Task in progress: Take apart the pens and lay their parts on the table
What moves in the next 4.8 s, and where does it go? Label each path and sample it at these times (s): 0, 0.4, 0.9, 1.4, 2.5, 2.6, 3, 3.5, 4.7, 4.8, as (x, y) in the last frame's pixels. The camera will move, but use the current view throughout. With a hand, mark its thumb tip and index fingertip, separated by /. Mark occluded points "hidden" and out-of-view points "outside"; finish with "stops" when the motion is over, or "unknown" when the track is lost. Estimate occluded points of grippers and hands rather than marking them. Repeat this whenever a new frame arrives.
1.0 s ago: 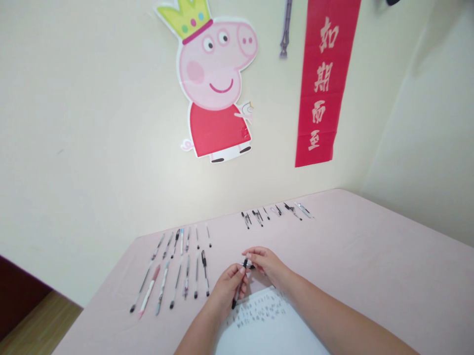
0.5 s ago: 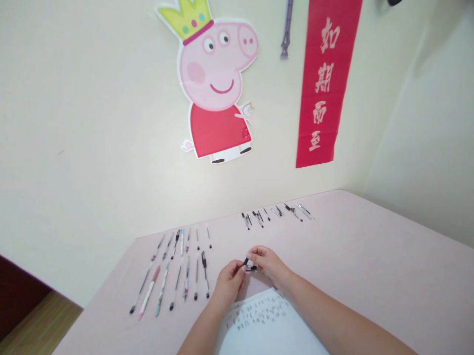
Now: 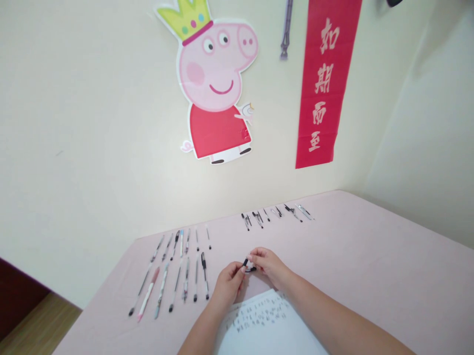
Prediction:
pale pen refill: hidden hidden hidden hidden (251, 253) (252, 252) (264, 248) (260, 249) hidden hidden
left hand: (247, 266)/(247, 273) (248, 267)/(248, 273) (247, 266)/(247, 273) (246, 266)/(246, 273) (248, 269)/(247, 275) (248, 269)/(247, 275) (249, 271)/(248, 278) (237, 262)/(237, 269) (237, 266)/(231, 257) (236, 265)/(231, 257)
right hand: (247, 256)/(250, 258) (248, 255)/(247, 256) (254, 254)/(250, 253) (257, 263)/(250, 263) (253, 245)/(254, 250) (254, 243)/(255, 248) (274, 227)/(273, 233) (260, 254)/(254, 245) (245, 281)/(239, 262) (247, 281)/(237, 264)

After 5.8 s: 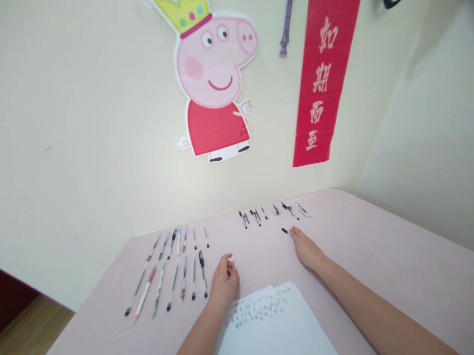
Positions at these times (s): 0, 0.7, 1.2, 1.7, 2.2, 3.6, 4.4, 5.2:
clear pen with black grip: (289, 234) (312, 227) (312, 227) (311, 227) (315, 231) stops
clear pen: (207, 237) (207, 237) (207, 237) (207, 237) (207, 237) (207, 237) (208, 235) (230, 245)
left hand: (236, 267)/(233, 256) (236, 268)/(234, 257) (235, 268)/(234, 257) (233, 269)/(233, 257) (234, 269)/(234, 257) (229, 250)/(230, 244) (217, 240)/(219, 239) unknown
right hand: (299, 244)/(289, 230) (322, 236)/(312, 223) (319, 233)/(311, 225) (315, 229)/(318, 230) (317, 228)/(319, 229) (260, 292)/(253, 300) (263, 281)/(258, 286) (263, 277)/(258, 279)

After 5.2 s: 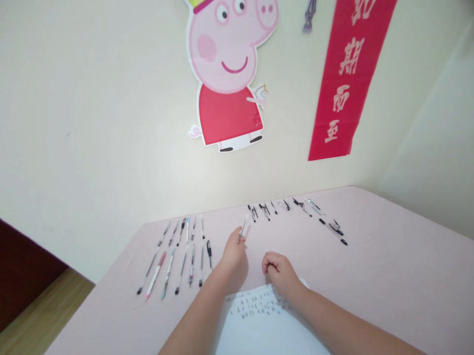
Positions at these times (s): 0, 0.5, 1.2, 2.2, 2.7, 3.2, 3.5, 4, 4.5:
clear pen: (238, 237) (261, 248) (255, 256) (256, 255) (257, 253) (256, 253) (256, 253) (258, 254) (260, 255)
right hand: (271, 271)/(266, 273) (272, 236)/(269, 236) (258, 250)/(252, 255) (258, 250)/(254, 257) (258, 250)/(255, 256) (258, 250)/(254, 255) (258, 249)/(255, 255) (260, 248)/(260, 255) (260, 248)/(262, 255)

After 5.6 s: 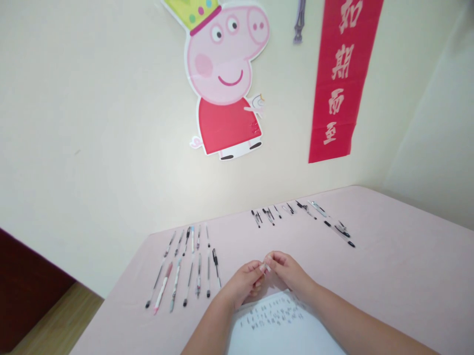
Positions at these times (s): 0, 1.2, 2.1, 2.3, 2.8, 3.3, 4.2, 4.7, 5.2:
clear pen: (263, 268) (250, 271) (251, 255) stops
left hand: (266, 265)/(266, 275) (250, 253)/(254, 253) (245, 251)/(245, 251) stops

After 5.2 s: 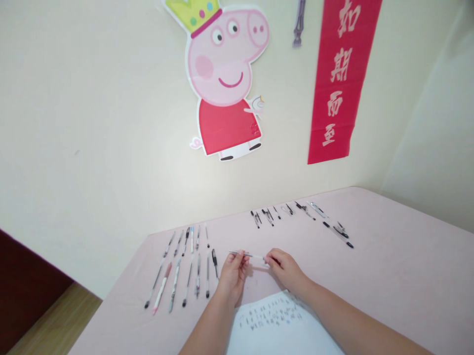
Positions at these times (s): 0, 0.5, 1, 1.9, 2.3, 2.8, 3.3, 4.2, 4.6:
clear pen: (248, 255) (247, 255) (244, 254) (242, 253) (212, 247) (262, 283) (266, 272) hidden hidden
left hand: (243, 252)/(241, 254) (242, 251)/(241, 252) (237, 251)/(236, 252) (240, 249)/(239, 251) (210, 242)/(211, 246) (261, 259)/(254, 269) (255, 259)/(253, 264) (269, 278)/(263, 287) (270, 279)/(263, 288)
right hand: (266, 258)/(266, 266) (267, 261)/(267, 261) (272, 258)/(270, 258) (267, 260)/(260, 260) (274, 256)/(269, 257) (277, 258)/(275, 261) (273, 256)/(268, 258) (268, 272)/(254, 260) (265, 274)/(253, 266)

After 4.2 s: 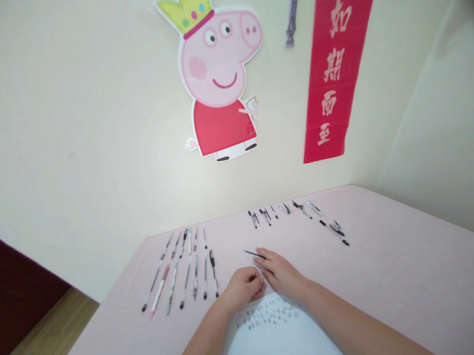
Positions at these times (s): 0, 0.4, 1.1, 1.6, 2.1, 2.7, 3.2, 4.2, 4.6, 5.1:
black ink refill: (256, 254) (254, 253) (296, 229) (311, 225) (310, 225) (310, 224) (313, 228) stops
black capped pen: (214, 272) (214, 272) (214, 272) (214, 272) (214, 272) (214, 272) (214, 272) (227, 261) (231, 257) (255, 260)
right hand: (265, 271)/(252, 260) (262, 274)/(250, 266) (302, 248)/(291, 237) (317, 242)/(305, 231) (319, 242)/(304, 230) (314, 239)/(301, 228) (268, 273)/(256, 264) (264, 284)/(252, 270) (264, 282)/(252, 269) (266, 259)/(261, 249)

